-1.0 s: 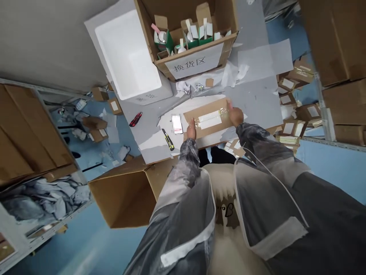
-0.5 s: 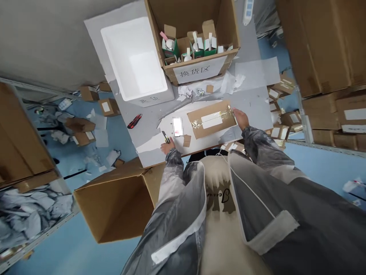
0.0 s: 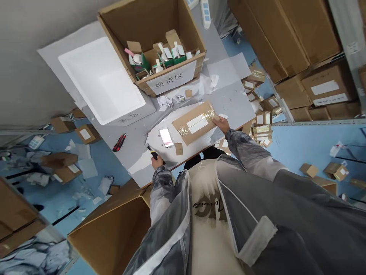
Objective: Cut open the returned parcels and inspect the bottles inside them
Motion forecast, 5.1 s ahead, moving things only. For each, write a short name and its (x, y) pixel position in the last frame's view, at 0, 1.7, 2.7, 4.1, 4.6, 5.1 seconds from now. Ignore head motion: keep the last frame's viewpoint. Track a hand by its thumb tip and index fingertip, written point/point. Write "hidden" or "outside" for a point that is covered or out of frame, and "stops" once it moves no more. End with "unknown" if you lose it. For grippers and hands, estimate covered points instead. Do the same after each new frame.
yellow and black utility knife: hidden (175, 138) (185, 142) (203, 105) (187, 92) (159, 160)
right hand: (209, 116)/(211, 119) (199, 122)/(195, 112) (195, 123)/(192, 109) (198, 125)/(202, 124) (201, 126)/(203, 122) (193, 120)/(192, 110)

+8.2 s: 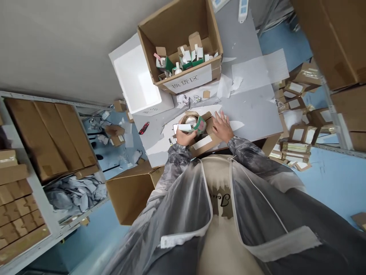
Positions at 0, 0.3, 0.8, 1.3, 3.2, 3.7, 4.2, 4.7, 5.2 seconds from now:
large taped cardboard parcel: (204, 137) (148, 139) stops
green product carton: (193, 125) (189, 131) (214, 156) (205, 154) (212, 133) (182, 126) (192, 129) stops
pale blue bottle with shiny cap: hidden hidden hidden hidden (212, 129) (214, 126) (215, 127) (211, 124) (212, 120)
left hand: (199, 129)/(188, 116) (191, 133)/(180, 118) (215, 158)/(214, 148) (194, 152)/(202, 143) (220, 136)/(210, 122) (191, 124)/(183, 121) (209, 123)/(202, 115) (212, 116)/(207, 111) unknown
right hand: (213, 127)/(210, 117) (198, 134)/(206, 109) (220, 160)/(226, 145) (213, 154)/(217, 144) (206, 134)/(210, 121) (208, 133)/(211, 123) (210, 131)/(211, 122) (208, 135)/(212, 126) (206, 128)/(210, 115)

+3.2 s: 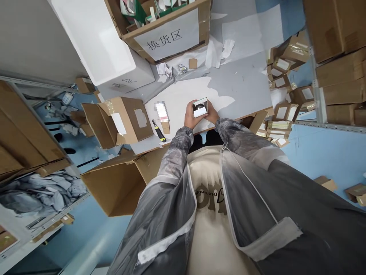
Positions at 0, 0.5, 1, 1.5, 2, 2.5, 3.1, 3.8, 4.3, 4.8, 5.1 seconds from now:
green product carton: (200, 108) (165, 100) (177, 105) (177, 103) (177, 103) (177, 103) (181, 112) (170, 107) (168, 108) (162, 110) (161, 102)
pale blue bottle with shiny cap: (200, 107) (202, 105) (202, 106) (199, 100) (199, 93) (202, 107) (167, 135) (151, 113) (146, 104) (141, 96) (137, 97)
left hand: (209, 113)/(198, 99) (176, 101)/(166, 98) (197, 100)/(187, 92) (200, 89)/(193, 85) unknown
right hand: (193, 113)/(198, 100) (196, 112)/(198, 102) (197, 111)/(198, 101) (196, 113)/(200, 104) (194, 102)/(197, 87) (198, 90)/(196, 95) (180, 113)/(180, 110) (185, 116)/(187, 100) (180, 117)/(184, 101) (179, 98)/(186, 96) (195, 81)/(188, 93)

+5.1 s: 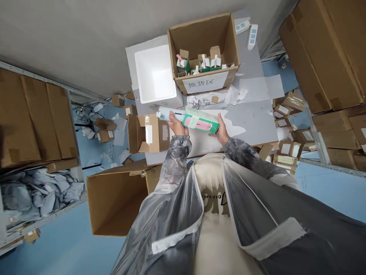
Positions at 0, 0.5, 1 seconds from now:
green product carton: (201, 121) (211, 115) (215, 119)
pale blue bottle with shiny cap: (173, 115) (183, 117) hidden
left hand: (166, 106)/(173, 106) (185, 115)/(187, 106) (201, 122)/(195, 107)
right hand: (220, 111)/(210, 118) (223, 107)/(218, 110) (221, 111)/(220, 114)

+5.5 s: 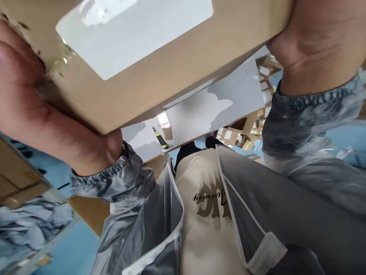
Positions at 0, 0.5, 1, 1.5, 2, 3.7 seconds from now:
large taped cardboard parcel: hidden (235, 46) (259, 71) (259, 71) hidden hidden

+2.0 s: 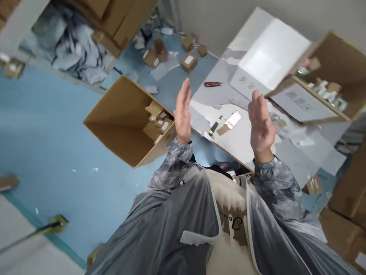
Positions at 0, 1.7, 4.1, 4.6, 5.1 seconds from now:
yellow and black utility knife: (215, 126) (215, 126) (215, 126) (215, 120) (216, 116)
small cardboard parcel with yellow tape: hidden (127, 120) (248, 144) stops
left hand: (185, 113)/(185, 86) (105, 122)/(122, 122) (247, 143)/(241, 135) (215, 127)/(210, 122) (219, 122)/(216, 122)
right hand: (265, 120)/(257, 98) (126, 103)/(133, 111) unknown

